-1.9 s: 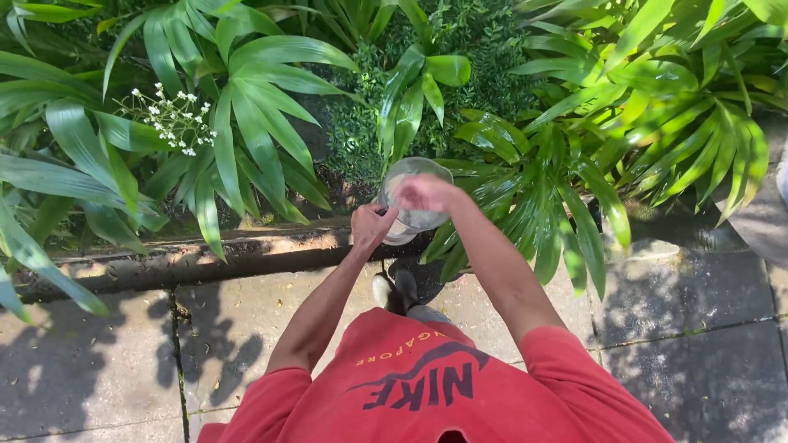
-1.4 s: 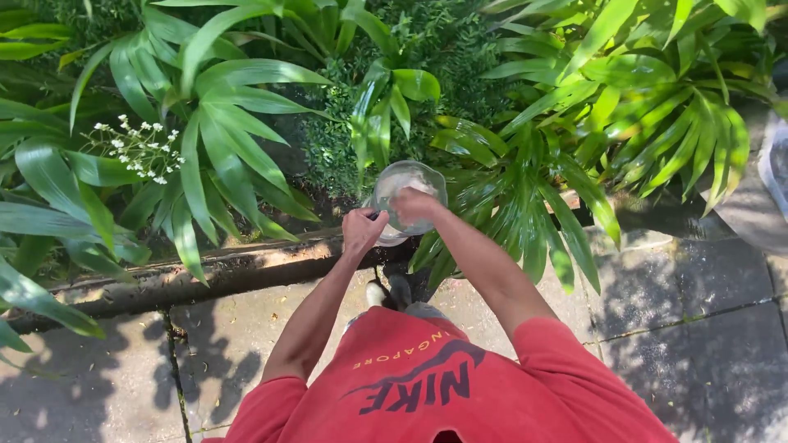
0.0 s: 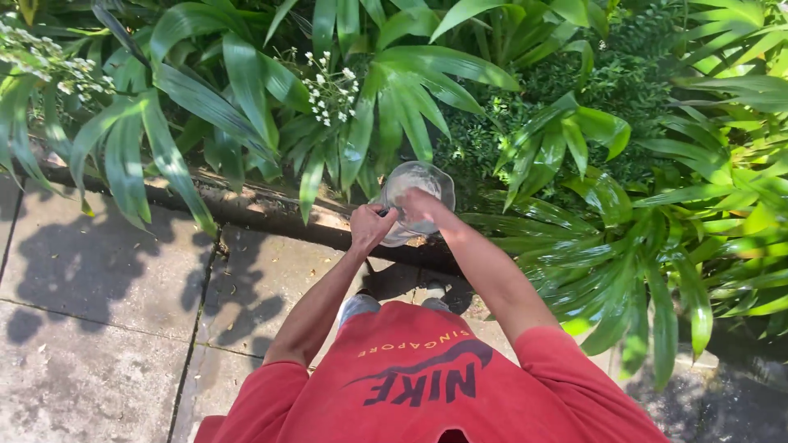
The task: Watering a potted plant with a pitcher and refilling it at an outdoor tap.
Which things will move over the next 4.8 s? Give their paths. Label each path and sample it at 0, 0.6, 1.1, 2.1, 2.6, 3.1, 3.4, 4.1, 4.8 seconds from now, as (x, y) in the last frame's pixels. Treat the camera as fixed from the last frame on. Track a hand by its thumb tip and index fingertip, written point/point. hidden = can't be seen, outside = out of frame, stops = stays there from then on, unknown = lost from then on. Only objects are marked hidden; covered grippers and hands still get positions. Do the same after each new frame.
clear plastic pitcher with black handle: (414, 202) (359, 197) (343, 200) (343, 199) (380, 183) (388, 183) (374, 195) (273, 199) (242, 203)
left hand: (395, 212)/(388, 213) (337, 203)/(329, 211) (323, 204)/(313, 215) (327, 209)/(319, 225) (361, 193)/(351, 203) (368, 190)/(359, 199) (352, 203)/(343, 214) (254, 214)/(248, 224) (221, 213)/(219, 223)
right hand: (396, 200)/(397, 206) (359, 185)/(356, 186) (342, 150)/(338, 161) (331, 198)/(333, 206) (367, 170)/(367, 172) (421, 128)/(411, 133) (356, 184)/(354, 187) (260, 186)/(265, 187) (244, 184)/(250, 189)

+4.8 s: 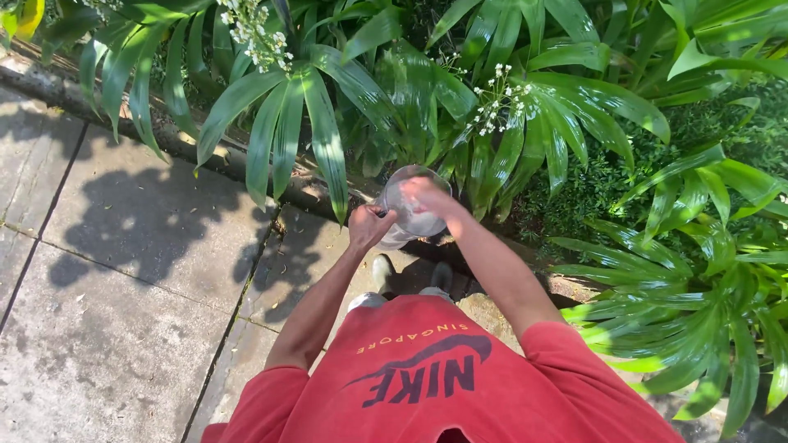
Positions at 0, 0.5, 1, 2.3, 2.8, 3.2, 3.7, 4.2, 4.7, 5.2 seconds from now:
clear plastic pitcher with black handle: (412, 207) (415, 201) (396, 208) (341, 201) (257, 218) (175, 218) (126, 156) (100, 74) (97, 33) (87, 10)
left hand: (394, 214)/(384, 222) (394, 205)/(382, 217) (378, 215)/(369, 227) (320, 219)/(314, 233) (236, 236)/(234, 249) (154, 233)/(149, 245) (101, 164)/(98, 176) (78, 75)/(78, 92) (71, 14)/(79, 43) outside/(66, 14)
right hand: (400, 185)/(400, 190) (461, 141)/(447, 143) (383, 195)/(379, 202) (339, 164)/(331, 166) (251, 204)/(254, 207) (173, 206)/(174, 203) (138, 161)/(140, 161) outside (145, 63)/(147, 68) outside

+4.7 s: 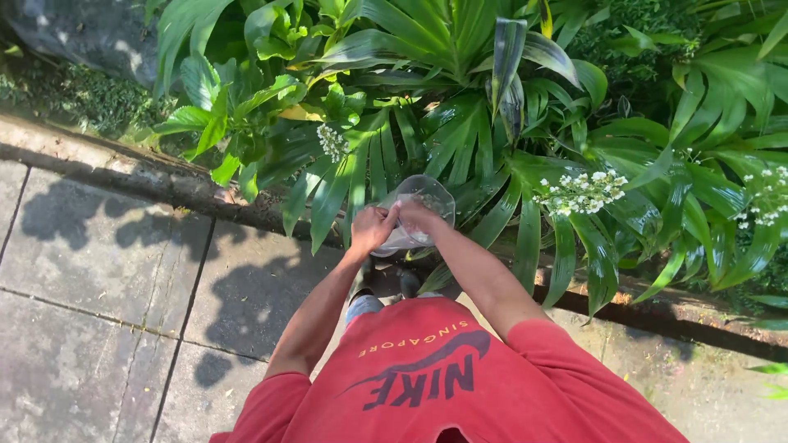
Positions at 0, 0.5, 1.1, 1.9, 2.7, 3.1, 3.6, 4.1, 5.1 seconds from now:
clear plastic pitcher with black handle: (415, 215) (402, 195) (394, 197) (421, 210) (446, 241) (444, 252) (447, 257) (445, 251) (335, 225)
left hand: (400, 205)/(389, 223) (385, 175)/(372, 197) (383, 171)/(369, 191) (414, 186)/(396, 202) (443, 218)/(420, 229) (442, 229)/(420, 239) (444, 238)/(419, 247) (436, 231)/(415, 245) (306, 214)/(307, 225)
right hand: (394, 211)/(394, 214) (401, 166)/(396, 168) (453, 158)/(443, 154) (467, 198)/(456, 198) (458, 221)/(450, 222) (498, 229)/(487, 229) (432, 231)/(421, 235) (446, 228)/(437, 231) (343, 175)/(332, 184)

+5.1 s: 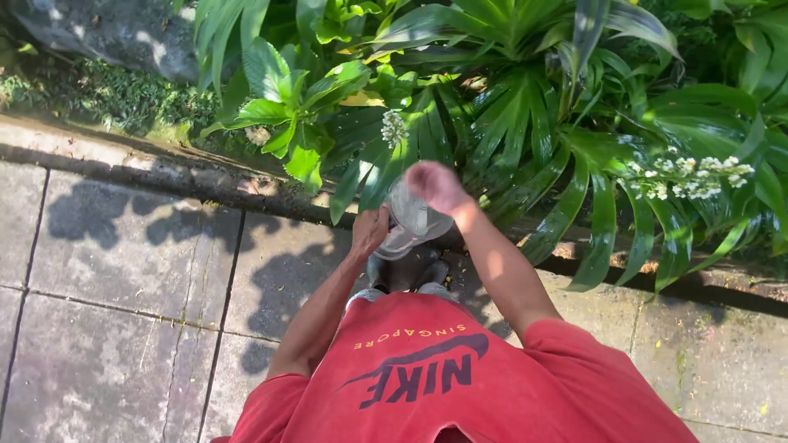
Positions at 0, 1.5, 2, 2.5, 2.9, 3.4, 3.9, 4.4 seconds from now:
clear plastic pitcher with black handle: (414, 214) (352, 217) (341, 230) (373, 228) (395, 221) (439, 220) (479, 207) (511, 208)
left hand: (385, 205)/(383, 215) (325, 217)/(324, 235) (311, 232)/(315, 247) (349, 224)/(345, 237) (370, 216)/(366, 231) (420, 211)/(408, 228) (461, 193)/(449, 207) (492, 196)/(474, 211)
right hand: (422, 162)/(411, 172) (389, 155)/(379, 155) (326, 234)/(330, 241) (359, 219)/(357, 222) (414, 170)/(409, 179) (405, 213)/(399, 213) (495, 178)/(485, 185) (566, 176)/(559, 179)

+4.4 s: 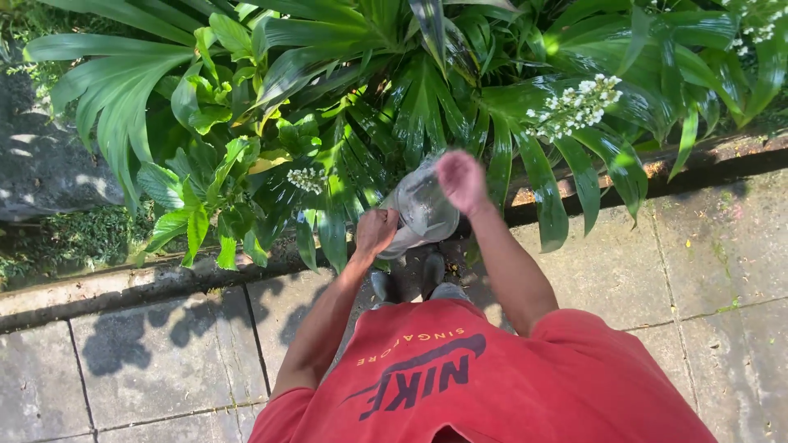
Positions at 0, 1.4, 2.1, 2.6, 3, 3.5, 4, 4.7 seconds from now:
clear plastic pitcher with black handle: (419, 212) (459, 288) (524, 309) (638, 306) outside outside outside outside
left hand: (394, 209)/(387, 229) (441, 272)/(429, 282) (506, 295)/(491, 301) (612, 293)/(593, 307) (787, 277)/(744, 298) outside (708, 49)/(703, 67) outside
right hand: (456, 159)/(449, 165) (448, 263)/(447, 270) (486, 291)/(487, 297) (712, 290)/(696, 287) outside outside outside outside

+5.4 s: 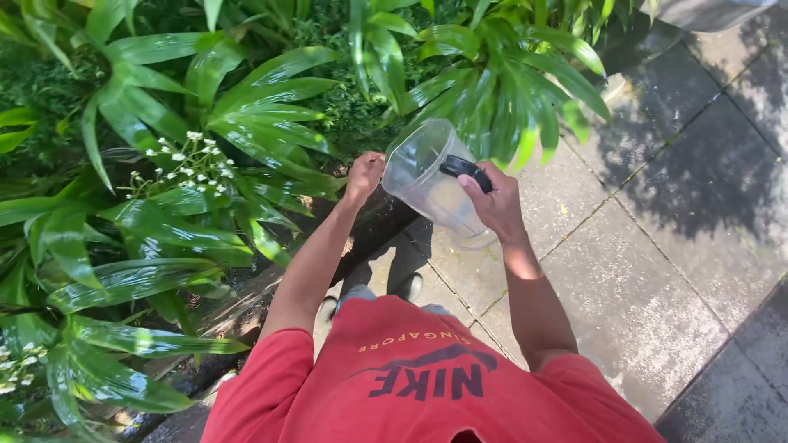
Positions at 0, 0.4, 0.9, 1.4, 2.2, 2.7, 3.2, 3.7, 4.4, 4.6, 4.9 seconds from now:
clear plastic pitcher with black handle: (440, 182) (543, 125) outside (670, 26) outside outside outside outside outside outside outside
left hand: (383, 157)/(384, 158) (460, 123)/(464, 129) (540, 27)/(536, 38) (546, 20)/(533, 27) (742, 12)/(733, 9) outside outside outside outside outside outside
right hand: (459, 178)/(466, 172) (524, 137)/(536, 119) (594, 4)/outside outside/(692, 18) outside outside outside outside outside outside outside

